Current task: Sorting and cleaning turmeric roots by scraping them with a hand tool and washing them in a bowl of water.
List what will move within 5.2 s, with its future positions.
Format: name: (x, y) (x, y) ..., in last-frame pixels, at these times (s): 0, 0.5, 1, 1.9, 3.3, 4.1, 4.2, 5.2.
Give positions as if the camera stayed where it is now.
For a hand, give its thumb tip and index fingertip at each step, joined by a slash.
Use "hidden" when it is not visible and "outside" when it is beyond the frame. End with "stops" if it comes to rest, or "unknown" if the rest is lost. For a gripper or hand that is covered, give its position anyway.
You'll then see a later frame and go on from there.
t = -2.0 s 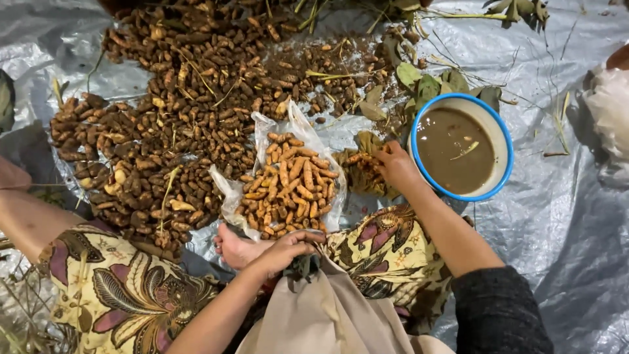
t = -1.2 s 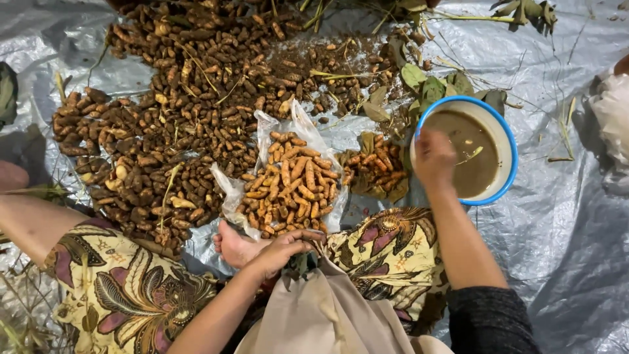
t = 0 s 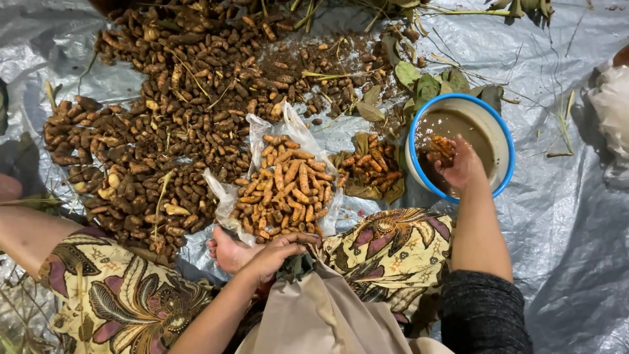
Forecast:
dark green cloth: (294, 266) (292, 267) (294, 264) (293, 261) (293, 263) (293, 260) (292, 262) (325, 172)
handful of small turmeric roots: (441, 150) (443, 147) (443, 144) (362, 161) hidden hidden hidden hidden
left hand: (301, 250)/(314, 240) (301, 250)/(313, 241) (301, 247)/(313, 238) (298, 248)/(311, 237) (299, 246)/(311, 235) (298, 246)/(310, 236) (296, 243)/(308, 234) (311, 159)/(322, 150)
right hand: (455, 140)/(448, 140) (432, 149)/(439, 140) (437, 152)/(442, 143) (362, 174)/(357, 162) (419, 146)/(433, 130) (439, 135)/(446, 120) (452, 127)/(455, 119) (414, 133)/(422, 124)

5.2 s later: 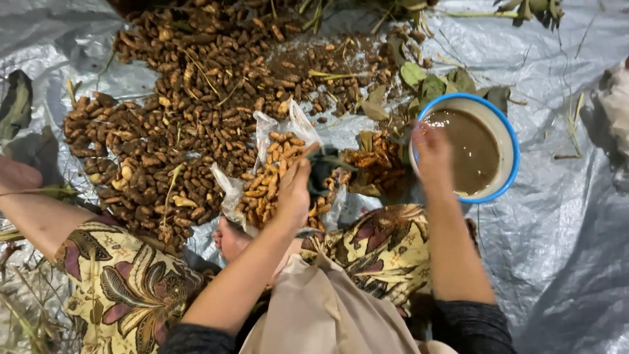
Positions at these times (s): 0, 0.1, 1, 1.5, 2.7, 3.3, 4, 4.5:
dark green cloth: (324, 171) (336, 171) (428, 167) (441, 160) (379, 165) (368, 164) (355, 170) (359, 169)
bunch of orange turmeric roots: hidden hidden (367, 163) (362, 164) (358, 166) (338, 166) stops
left hand: (310, 158)/(322, 150) (319, 158)/(332, 146) (354, 178)/(356, 168) (366, 174)/(360, 163) (353, 174)/(355, 173) (334, 174)/(335, 168) (340, 181)/(339, 176) (331, 174)/(337, 184)
right hand: (416, 135)/(424, 127) (379, 150)/(373, 140) (454, 154)/(434, 149) (485, 157)/(461, 151) (388, 144)/(388, 154) (372, 158)/(369, 160) (347, 164)/(345, 171) (361, 160)/(350, 152)

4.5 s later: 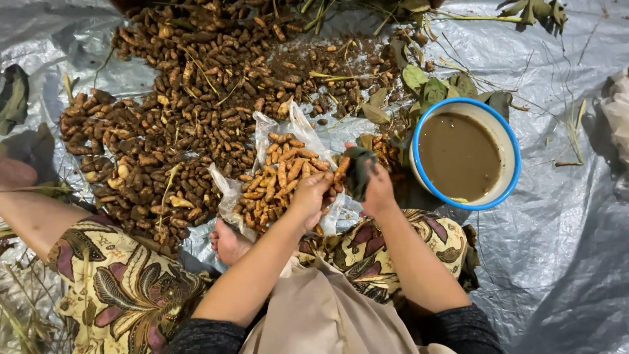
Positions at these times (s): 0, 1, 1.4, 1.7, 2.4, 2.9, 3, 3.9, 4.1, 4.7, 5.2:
dark green cloth: (359, 169) (351, 174) (346, 186) (352, 185) (353, 171) (355, 173) (337, 183) (336, 184) (354, 179) (333, 187) (341, 191)
bunch of orange turmeric roots: (339, 170) (336, 177) (335, 173) (333, 178) (318, 187) (320, 192) (319, 192) (317, 192) (330, 189) (301, 181) (317, 199)
left hand: (331, 174)/(337, 184) (330, 178)/(326, 164) (331, 178)/(336, 174) (336, 183)/(337, 182) (321, 184)/(316, 188) (322, 189)/(326, 197) (320, 191)/(325, 199) (314, 189)/(328, 202) (322, 182)/(334, 202) (313, 184)/(310, 183) (335, 204)/(326, 189)
right hand: (361, 160)/(350, 152) (349, 168)/(345, 169) (333, 182)/(345, 166) (343, 176)/(346, 173) (339, 172)/(338, 159) (346, 162)/(347, 170) (328, 183)/(337, 176) (318, 181)/(329, 179) (355, 160)/(345, 168) (322, 186)/(329, 183) (327, 186)/(329, 190)

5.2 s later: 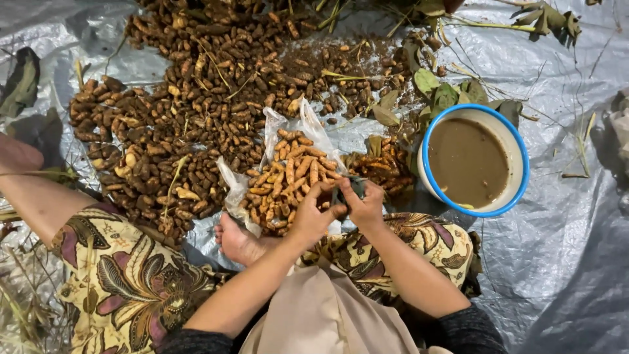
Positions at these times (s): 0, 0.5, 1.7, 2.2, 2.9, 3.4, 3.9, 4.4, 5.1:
dark green cloth: (352, 189) (357, 181) (406, 156) (354, 165) (363, 173) (336, 184) (331, 189) (357, 190) (385, 175)
orange turmeric root: hidden hidden (346, 179) (334, 177) (338, 181) (316, 185) (310, 195) (282, 188) hidden
left hand: (346, 202)/(337, 187) (339, 191)/(330, 178) (350, 190)/(350, 185) (341, 181)/(338, 170) (331, 183)/(337, 177) (319, 181)/(321, 180) (317, 194)/(318, 198) (295, 187)/(285, 181) (308, 182)/(307, 179)
right hand: (338, 183)/(340, 188) (366, 163)/(346, 160) (408, 148)/(414, 144) (350, 167)/(351, 161) (362, 159)/(359, 165) (331, 181)/(333, 176) (322, 189)/(325, 183) (356, 193)/(361, 179) (382, 177)/(395, 162)

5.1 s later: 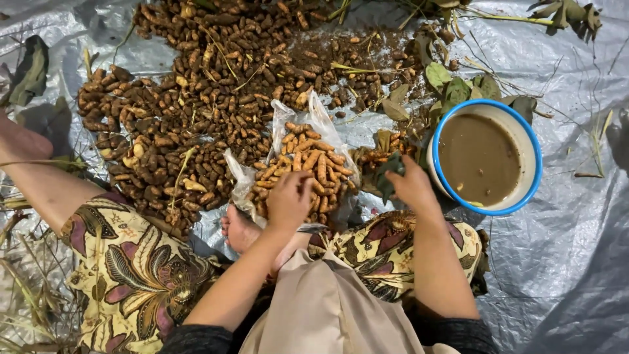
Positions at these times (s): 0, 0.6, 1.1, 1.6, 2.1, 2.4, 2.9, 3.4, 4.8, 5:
dark green cloth: (389, 174) (348, 195) (365, 166) (383, 166) (381, 163) (368, 165) (371, 168) (372, 170) (373, 159) (360, 164)
left hand: (311, 180)/(311, 177) (340, 165)/(341, 161) (355, 178)/(356, 168) (350, 171)/(348, 154) (357, 174)/(358, 175) (345, 170)/(350, 176) (351, 174)/(349, 174) (356, 174)/(352, 172) (345, 180)/(333, 145) (341, 182)/(338, 148)
right hand: (386, 176)/(400, 161) (356, 204)/(339, 188) (358, 166)/(364, 156) (377, 158)/(371, 141) (382, 153)/(379, 151) (349, 172)/(357, 157) (357, 172)/(360, 159) (371, 162)/(366, 168) (374, 156)/(371, 157) (353, 162)/(360, 157)

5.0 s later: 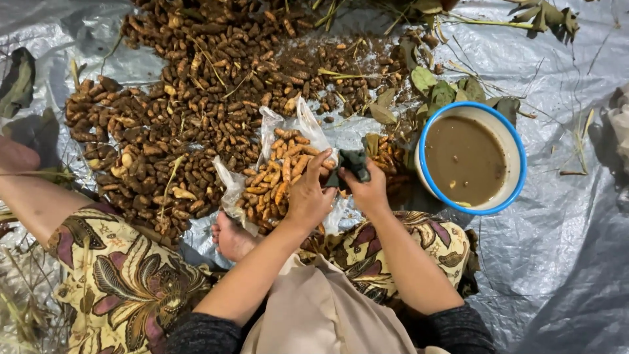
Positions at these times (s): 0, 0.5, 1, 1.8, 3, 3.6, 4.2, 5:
dark green cloth: (350, 166) (360, 168) (354, 170) (362, 173) (360, 172) (344, 170) (356, 165) (353, 167)
bunch of orange turmeric roots: (326, 171) (330, 173) (327, 176) (332, 184) (341, 175) (325, 167) (331, 169) (329, 176)
left hand: (331, 184)/(326, 150) (328, 172)/(325, 166) (332, 174)/(332, 178) (341, 176)/(338, 183) (341, 173)/(333, 173) (335, 162)/(328, 152) (330, 161)/(331, 160) (340, 173)/(332, 172)
right hand: (342, 165)/(349, 159) (353, 159)/(354, 156) (337, 181)/(344, 169) (352, 169)/(357, 167) (368, 160)/(362, 163) (344, 174)/(340, 165) (353, 164)/(354, 157) (356, 157)/(350, 152)

